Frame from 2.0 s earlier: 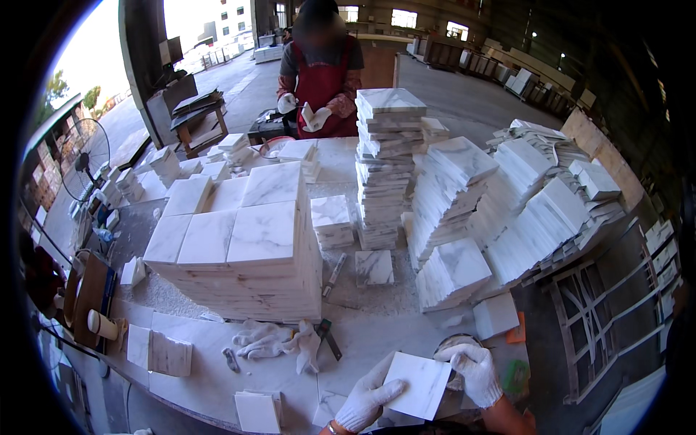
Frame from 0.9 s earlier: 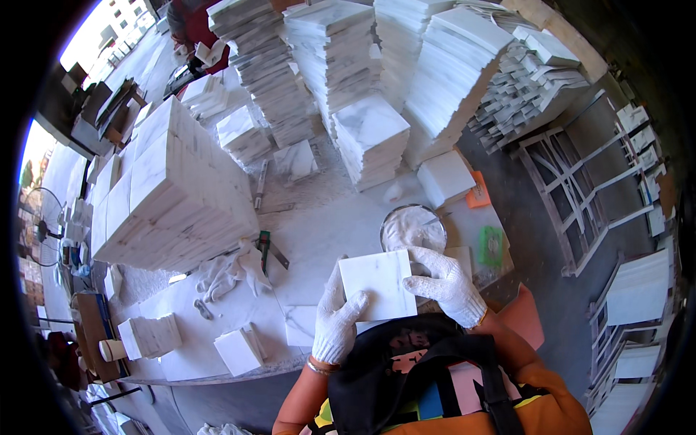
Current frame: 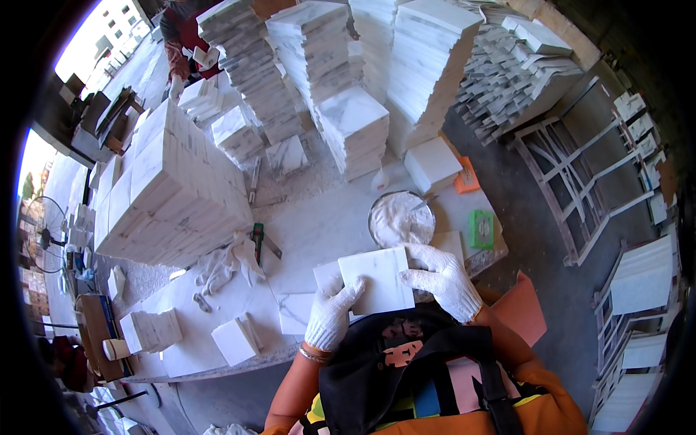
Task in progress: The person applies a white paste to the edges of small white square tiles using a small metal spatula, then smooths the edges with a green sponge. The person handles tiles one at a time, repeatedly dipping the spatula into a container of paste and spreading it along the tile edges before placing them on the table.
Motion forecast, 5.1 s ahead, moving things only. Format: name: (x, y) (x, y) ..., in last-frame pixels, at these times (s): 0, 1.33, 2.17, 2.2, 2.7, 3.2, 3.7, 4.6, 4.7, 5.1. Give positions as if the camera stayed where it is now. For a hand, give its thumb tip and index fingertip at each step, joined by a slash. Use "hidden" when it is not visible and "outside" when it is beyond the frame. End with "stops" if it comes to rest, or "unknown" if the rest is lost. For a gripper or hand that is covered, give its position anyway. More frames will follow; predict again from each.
white square marble tile: (376, 282) (364, 289) stops
green sponge block: (481, 228) (480, 222) (393, 270) (394, 268) (388, 251) (392, 271) (392, 255) (393, 267) (395, 259) (392, 256)
left hand: (362, 282)/(360, 266) (370, 317)/(356, 264) (381, 313)/(363, 263) stops
right hand: (404, 275)/(400, 251) (471, 234)/(487, 214) (396, 284)/(405, 247) (397, 285)/(405, 247) (391, 267)/(399, 233) (396, 287)/(403, 247) (396, 268)/(402, 239) (396, 284)/(406, 247) (397, 273)/(406, 240) (396, 269)/(404, 237)

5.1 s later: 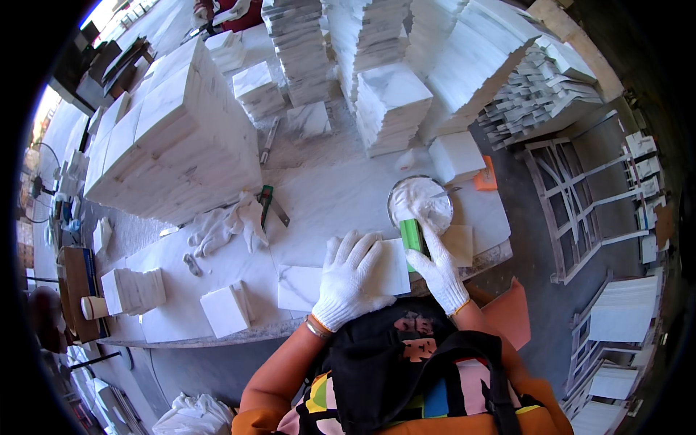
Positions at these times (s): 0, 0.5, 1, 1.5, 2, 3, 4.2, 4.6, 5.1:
white square marble tile: (381, 268) (365, 262) (378, 264) (377, 264) (379, 263) (377, 263) (374, 264) (380, 255) (398, 246)
green sponge block: (411, 239) (421, 249) (420, 256) (416, 265) (411, 248) (415, 261) (412, 262) (484, 228) (490, 236)
left hand: (386, 298)/(381, 244) (352, 287)/(378, 254) (379, 290)/(382, 248) (377, 295)/(382, 249) (376, 293)/(383, 248) (377, 293)/(383, 247) (379, 291)/(383, 243) (390, 282)/(381, 229) (412, 272)/(403, 217)
right hand: (410, 254)/(421, 223) (430, 255)/(420, 230) (427, 263)/(418, 236) (418, 279)/(420, 243) (411, 264)/(415, 233) (414, 276)/(419, 240) (410, 279)/(415, 244) (476, 240)/(490, 221) (411, 248)/(423, 209)

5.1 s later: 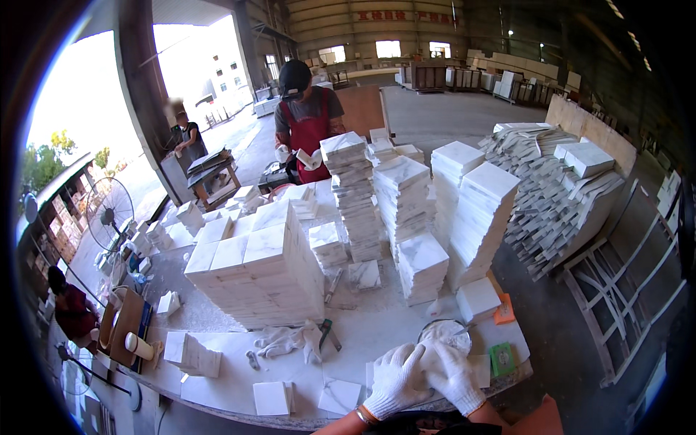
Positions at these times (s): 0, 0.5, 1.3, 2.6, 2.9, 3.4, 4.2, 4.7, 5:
white square marble tile: (419, 368) (422, 364) (425, 378) (415, 387) stops
left hand: (429, 388)/(422, 347) (432, 386)/(409, 344) (422, 370)/(424, 366) (410, 382)/(410, 372) (410, 381)/(408, 372) (405, 381)/(404, 371) (414, 390)/(412, 378) (405, 375)/(407, 368) (406, 372)/(408, 365)
right hand: (429, 370)/(439, 341) (432, 378)/(432, 359) (464, 352)/(457, 355) (453, 354)/(442, 348) (440, 359)/(432, 350) (441, 393)/(440, 373) (436, 371)/(437, 345) (509, 352)/(517, 336) (505, 361)/(519, 343)

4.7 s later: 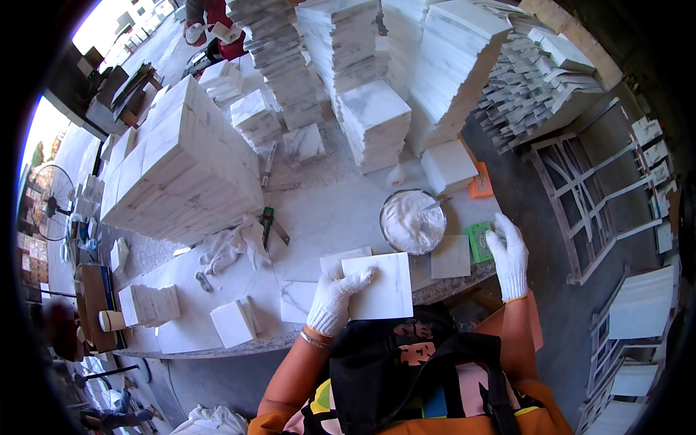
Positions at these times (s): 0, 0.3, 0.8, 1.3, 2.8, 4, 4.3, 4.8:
green sponge block: (482, 241) (482, 241) (479, 235) (454, 260) (398, 249) hidden hidden hidden
left hand: (370, 272)/(371, 259) (370, 268)/(371, 256) (365, 267)/(360, 253) (373, 296)/(353, 250) (382, 306)/(366, 256) (393, 257)/(376, 237) (392, 244)/(376, 218) (387, 249)/(371, 233)
right hand: (491, 235)/(498, 217) (482, 244)/(497, 224) (475, 244)/(490, 221) (458, 260)/(450, 239) (402, 250)/(412, 221) (390, 220)/(388, 193) (364, 219)/(360, 191) (360, 213)/(356, 186)

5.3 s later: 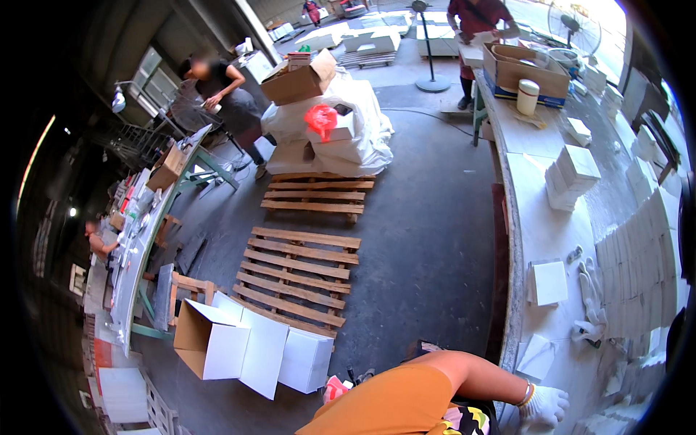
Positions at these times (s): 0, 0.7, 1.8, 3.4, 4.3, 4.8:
white square marble tile: hidden (537, 416) (549, 412) (537, 418) outside outside
left hand: (522, 430)/(545, 423) (515, 426)/(553, 418) (533, 408)/(557, 416) (513, 423)/(546, 426) outside/(564, 432) outside
right hand: (558, 428)/(574, 428) outside outside outside outside outside

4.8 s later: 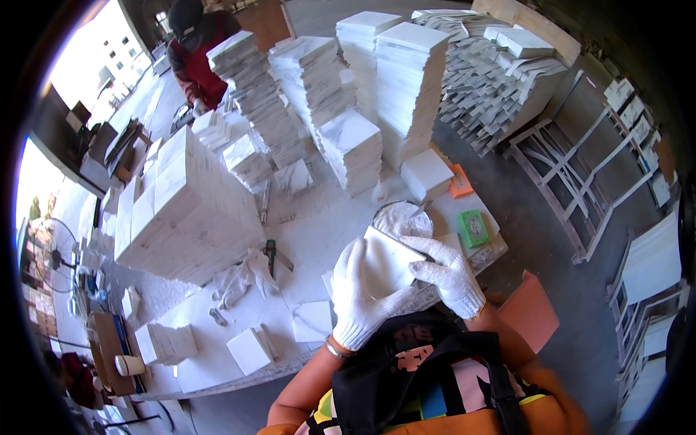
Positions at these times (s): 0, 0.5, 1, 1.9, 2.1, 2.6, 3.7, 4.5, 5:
white square marble tile: (389, 264) (394, 285) (390, 282) (387, 278) (388, 281) (390, 275) (393, 278) (397, 281) (404, 279)
left hand: (404, 288)/(357, 242) (381, 274)/(385, 263) (378, 275)/(378, 263) (373, 272)/(375, 259) (375, 275)/(375, 261) (384, 289)/(378, 272) (394, 317)/(407, 303) (374, 275)/(381, 263) (350, 258)/(383, 256)
right hand: (412, 265)/(405, 244) (423, 233)/(407, 244) (429, 234)/(408, 234) (439, 271)/(428, 247) (414, 278)/(418, 231) (435, 232)/(426, 213) (444, 241)/(418, 252) (421, 272)/(414, 264) (427, 266)/(416, 260)

